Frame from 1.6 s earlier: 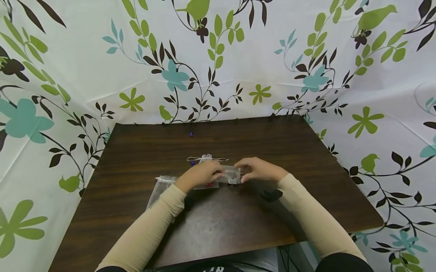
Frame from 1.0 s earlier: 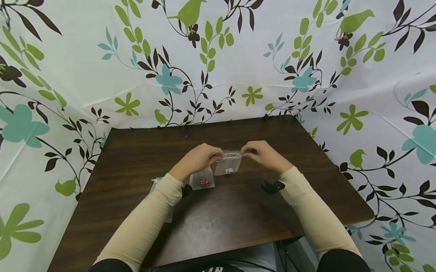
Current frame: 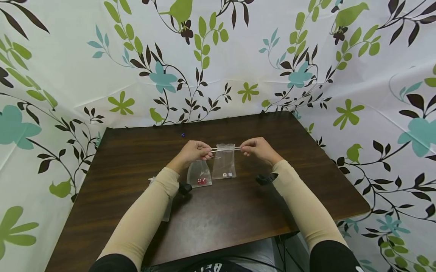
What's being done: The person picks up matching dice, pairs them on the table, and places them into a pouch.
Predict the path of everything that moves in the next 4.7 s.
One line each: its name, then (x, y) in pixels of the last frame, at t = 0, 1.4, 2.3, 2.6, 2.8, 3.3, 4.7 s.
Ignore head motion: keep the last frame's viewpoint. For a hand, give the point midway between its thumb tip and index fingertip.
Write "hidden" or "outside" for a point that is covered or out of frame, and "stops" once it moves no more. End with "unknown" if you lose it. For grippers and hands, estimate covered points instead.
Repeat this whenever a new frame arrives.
sheer white drawstring pouch: (165, 212) (165, 212) (165, 212) (145, 200) (143, 200) (129, 184) (143, 184)
left hand: (209, 151) (205, 150) (162, 156) (143, 180) (142, 189) (142, 176) (147, 190)
right hand: (240, 149) (249, 146) (229, 143) (192, 178) (177, 196) (162, 188) (172, 191)

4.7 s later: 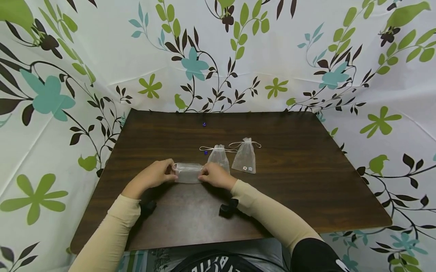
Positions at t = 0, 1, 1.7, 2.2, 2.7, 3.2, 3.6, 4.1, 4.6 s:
sheer white drawstring pouch: (188, 173) (189, 174) (188, 173) (187, 174) (183, 174) (182, 173) (183, 173) (181, 171) (180, 170)
blue die: (206, 153) hidden hidden hidden hidden (184, 142) stops
right hand: (195, 181) (191, 174) (194, 161) (199, 153) (188, 142) (179, 144) (180, 144) (196, 125) (199, 129)

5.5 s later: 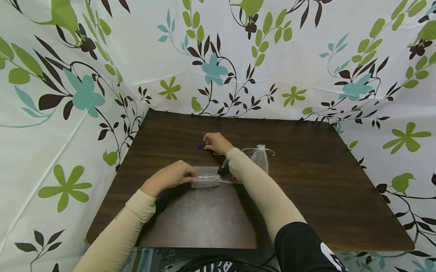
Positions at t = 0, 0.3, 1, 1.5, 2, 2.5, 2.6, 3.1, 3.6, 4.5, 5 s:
blue die: (200, 147) (200, 147) (200, 147) (199, 146) (200, 147) (202, 147) (202, 147) (203, 147) (203, 146) (200, 139) (195, 185)
blue die: (204, 144) (205, 146) (202, 145) (201, 144) (201, 141) (199, 136) (199, 140) (204, 184) stops
right hand: (201, 145) (201, 145) (198, 145) (194, 145) (194, 144) (195, 136) (195, 138) (196, 160) (199, 147) (196, 141) (200, 175)

